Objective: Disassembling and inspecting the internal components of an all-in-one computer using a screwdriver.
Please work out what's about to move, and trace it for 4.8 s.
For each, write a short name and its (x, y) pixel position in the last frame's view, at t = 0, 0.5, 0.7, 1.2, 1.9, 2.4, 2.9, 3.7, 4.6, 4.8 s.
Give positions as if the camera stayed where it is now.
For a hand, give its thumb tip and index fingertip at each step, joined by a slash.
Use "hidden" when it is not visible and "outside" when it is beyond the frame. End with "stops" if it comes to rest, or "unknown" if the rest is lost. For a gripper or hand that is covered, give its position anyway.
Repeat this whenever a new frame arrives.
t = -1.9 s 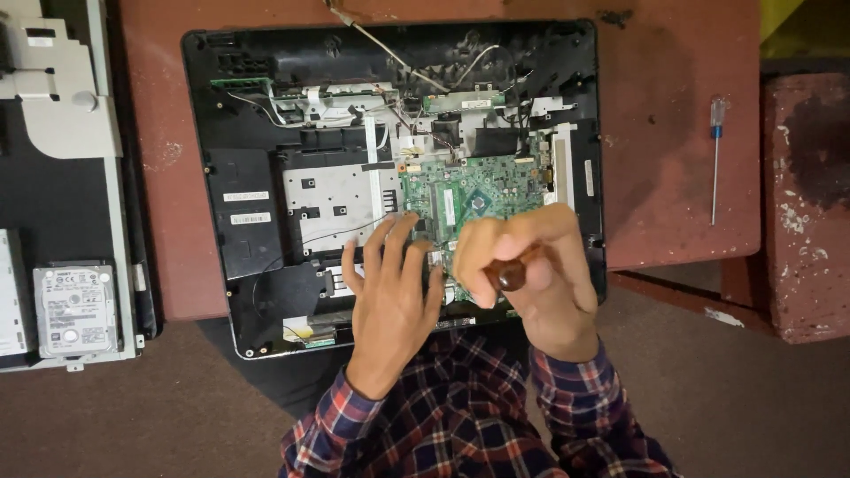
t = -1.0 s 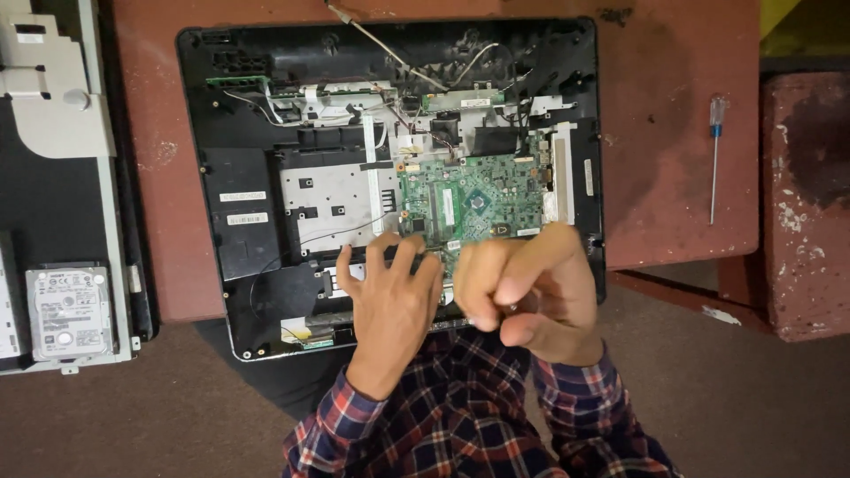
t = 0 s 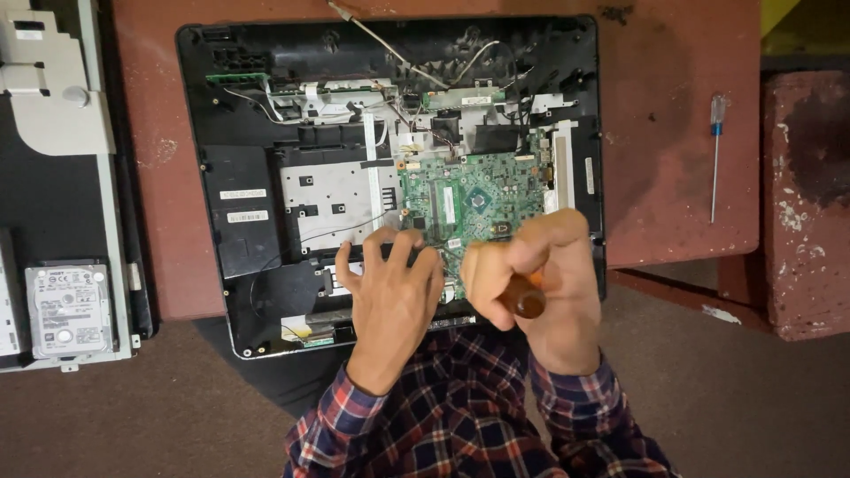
orange-handled screwdriver: (523, 299) (520, 285) (532, 292) (516, 299) (527, 295) (522, 294) (525, 301) (531, 296) (547, 307) (537, 303)
right hand: (515, 290)/(504, 260) (556, 274)/(483, 273) (556, 300)/(526, 278) (545, 294)/(491, 331) (558, 281)/(499, 277) (551, 291)/(481, 295) (532, 319)/(510, 297) (543, 311)/(486, 284) (566, 351)/(544, 294) (556, 311)/(502, 292)

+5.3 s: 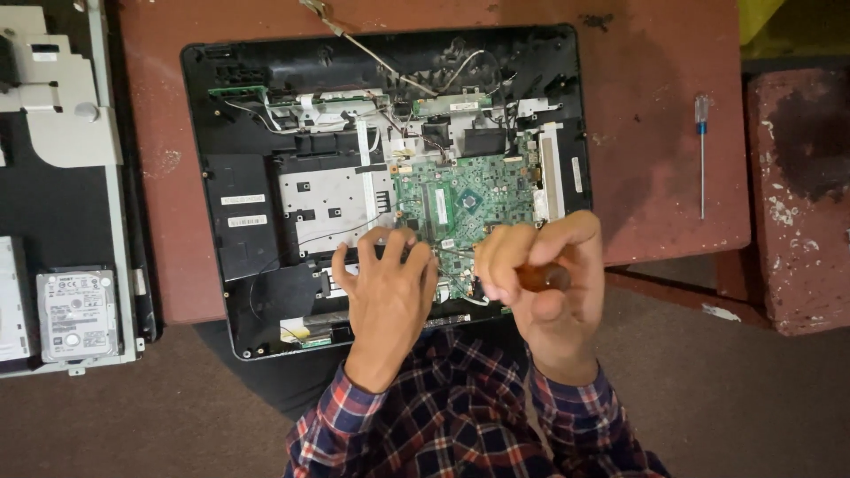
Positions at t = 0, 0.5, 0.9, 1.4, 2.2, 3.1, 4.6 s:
orange-handled screwdriver: (537, 276) (537, 257) (549, 245) (528, 260) (529, 271) (549, 247) (545, 239)
right hand: (547, 302)/(536, 264) (578, 266)/(517, 240) (594, 244)/(552, 222) (570, 268)/(501, 251) (560, 285)/(513, 265) (603, 253)/(557, 234) (591, 243)/(546, 224)

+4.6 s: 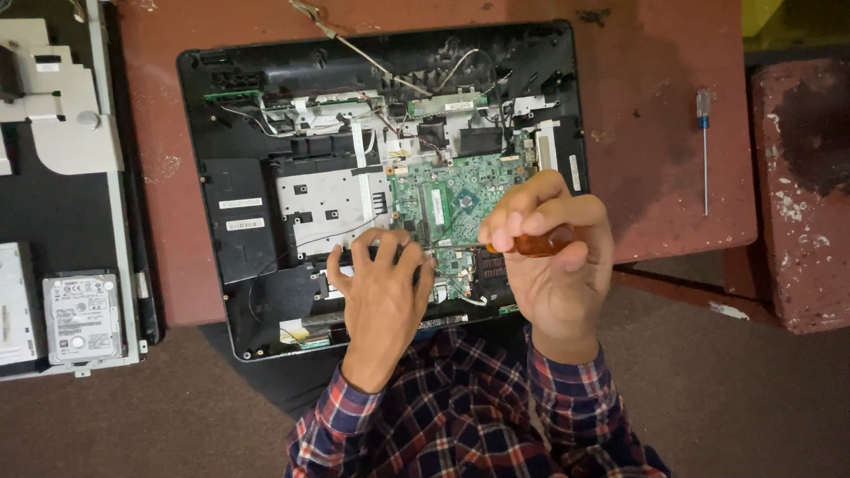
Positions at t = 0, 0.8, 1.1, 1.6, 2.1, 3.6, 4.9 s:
orange-handled screwdriver: (529, 244) (524, 244) (527, 247) (576, 262) (593, 257) (595, 258) (694, 231)
left hand: (427, 259)/(420, 259) (426, 259)/(419, 259) (426, 257)/(419, 259) (422, 249)/(420, 241) (403, 250)/(420, 260) (413, 250)/(421, 266) (600, 143)/(600, 144)
right hand: (575, 249)/(530, 229) (564, 251)/(518, 232) (573, 255)/(526, 235) (636, 281)/(595, 252) (667, 267)/(623, 245) (664, 269)/(620, 245) (790, 217)/(766, 200)

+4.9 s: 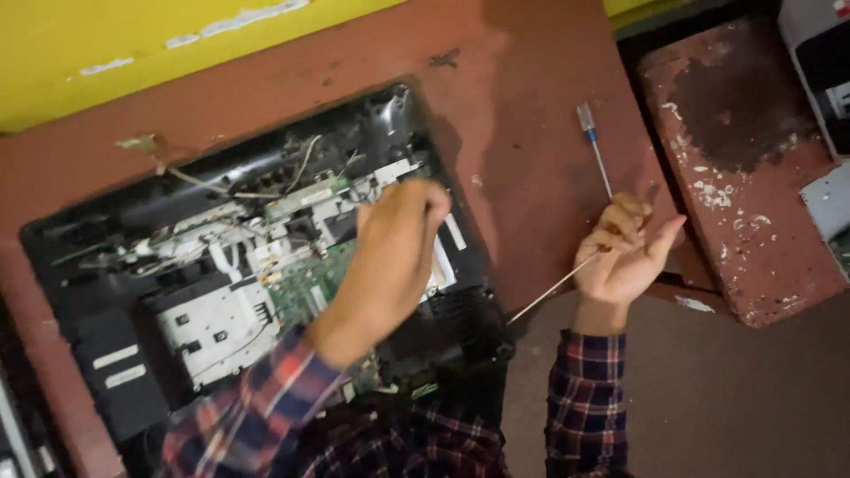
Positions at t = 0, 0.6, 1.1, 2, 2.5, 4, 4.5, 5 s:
orange-handled screwdriver: (598, 252) (603, 246) (607, 241) (602, 236) (603, 230) (523, 247) (513, 254) (513, 254)
small wireless card with white label: hidden hidden hidden hidden hidden (327, 357) (327, 357) (303, 364)
left hand: (439, 212)/(438, 214) (501, 134)/(508, 135) (503, 128)/(517, 124) (493, 151)/(512, 119) (496, 126)/(511, 120) (269, 389)/(247, 363) (267, 384)/(250, 370) (260, 387)/(256, 365)
right hand: (684, 220)/(654, 209) (686, 216)/(656, 208) (686, 217)/(656, 206) (654, 227)/(651, 202) (657, 222)/(653, 199) (521, 268)/(540, 260) (350, 392)/(354, 351) (326, 369)/(313, 360)

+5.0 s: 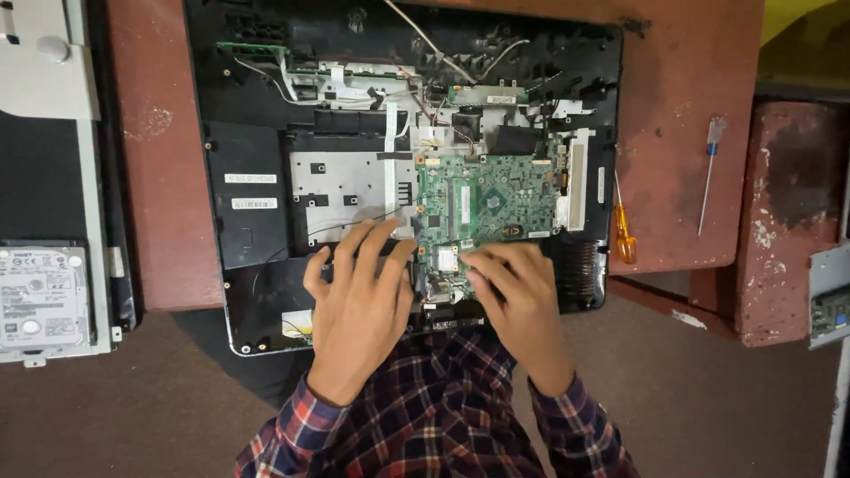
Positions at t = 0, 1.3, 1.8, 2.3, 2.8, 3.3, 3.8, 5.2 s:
small wireless card with white label: (448, 259) (450, 262) (447, 258) (381, 236) (84, 182) (59, 157) (54, 152) (60, 145)
left hand: (397, 267)/(410, 244) (391, 269)/(406, 237) (389, 278)/(397, 239) (379, 283)/(377, 249) (388, 281)/(368, 251) (408, 288)/(383, 241) (393, 278)/(374, 234) (396, 272)/(386, 222)
right hand: (472, 270)/(460, 258) (449, 275)/(454, 247) (451, 270)/(447, 253) (381, 256)/(385, 235) (76, 200)/(86, 179) (60, 181)/(59, 155) (60, 168)/(43, 148) (519, 202)/(508, 186)

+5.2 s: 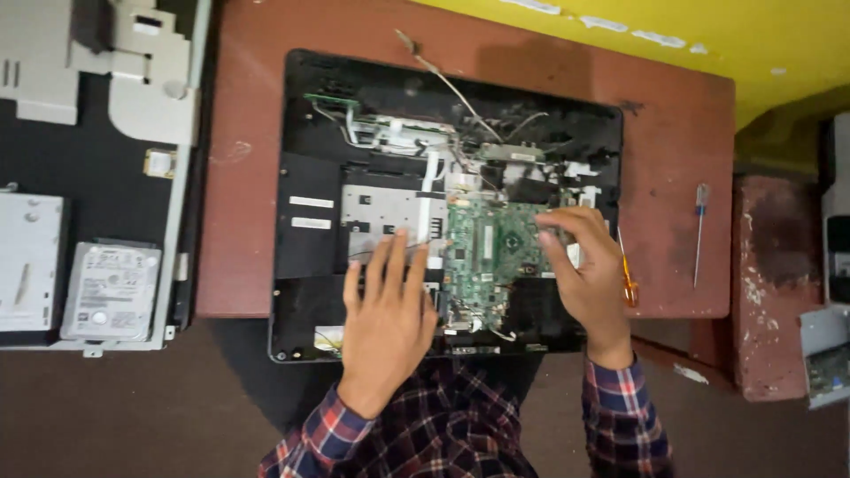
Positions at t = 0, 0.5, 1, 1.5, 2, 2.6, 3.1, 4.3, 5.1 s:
left hand: (428, 293)/(425, 247) (455, 291)/(444, 252) (457, 283)/(477, 248) (458, 285)/(476, 251) (467, 283)/(478, 252) (466, 283)/(476, 252) (464, 281)/(475, 250) (467, 286)/(473, 234) (464, 286)/(474, 238)
right hand: (545, 234)/(535, 222) (479, 284)/(481, 248) (516, 260)/(507, 241) (509, 264)/(493, 243) (511, 262)/(493, 240) (497, 260)/(493, 244) (492, 260)/(494, 245) (492, 247)/(503, 229) (494, 243)/(505, 237)

